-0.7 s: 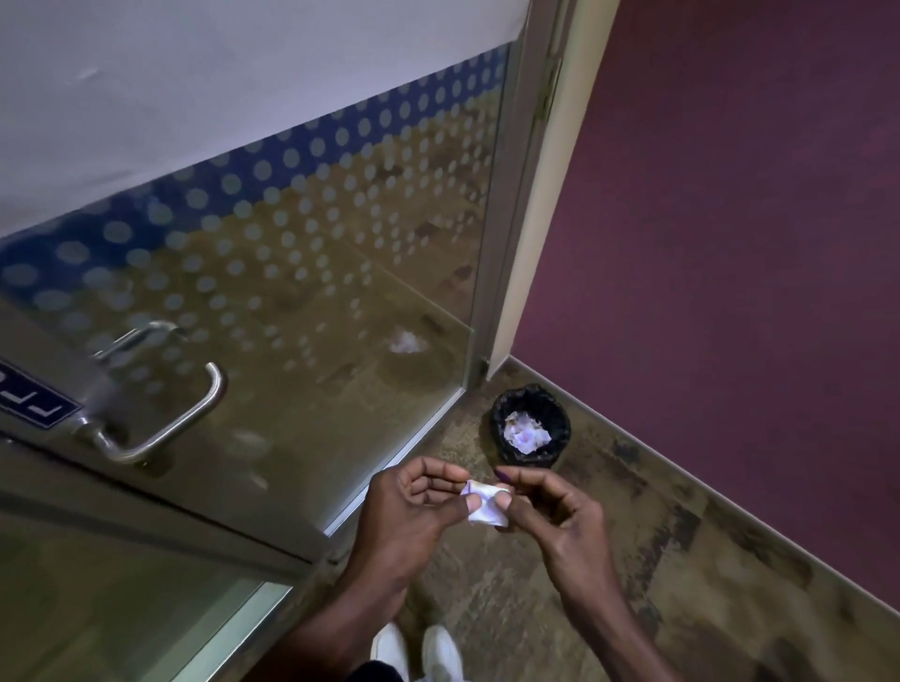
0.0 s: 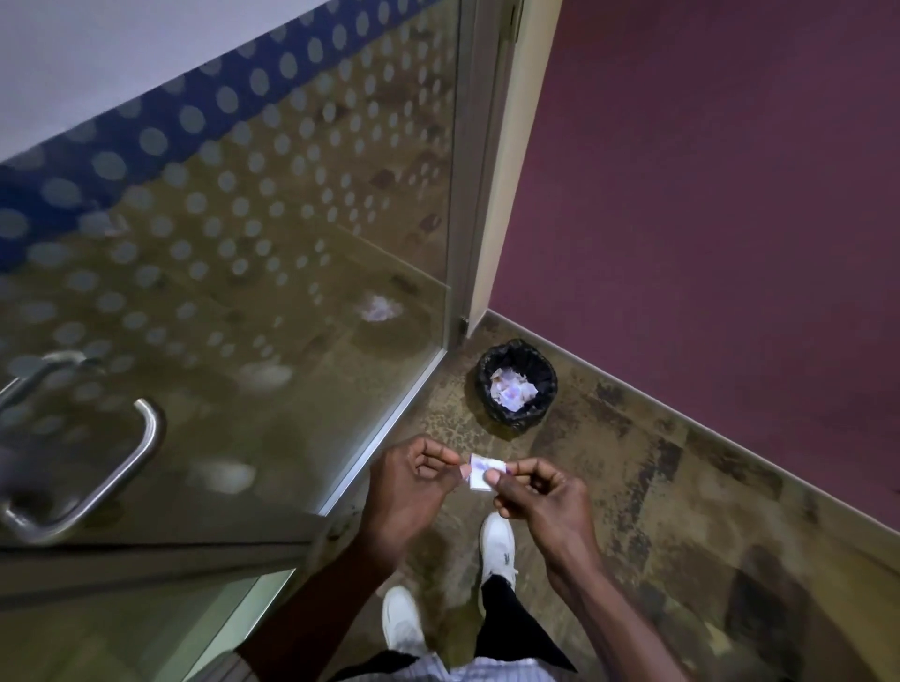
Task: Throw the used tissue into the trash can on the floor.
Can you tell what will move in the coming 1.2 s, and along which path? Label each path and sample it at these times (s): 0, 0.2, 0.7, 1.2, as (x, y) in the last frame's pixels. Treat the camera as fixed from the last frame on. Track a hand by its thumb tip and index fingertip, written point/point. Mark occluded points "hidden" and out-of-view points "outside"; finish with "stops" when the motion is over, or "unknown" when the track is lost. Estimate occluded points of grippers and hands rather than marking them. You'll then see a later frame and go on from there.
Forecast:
small white folded tissue: (485, 472) (517, 443) (557, 371) (543, 361)
left hand: (467, 471)/(455, 465) (470, 443)/(463, 449) (479, 428)/(469, 432) (482, 420)/(473, 423)
right hand: (490, 477)/(500, 479) (524, 447)/(530, 448) (561, 371)/(563, 370) (551, 365)/(549, 363)

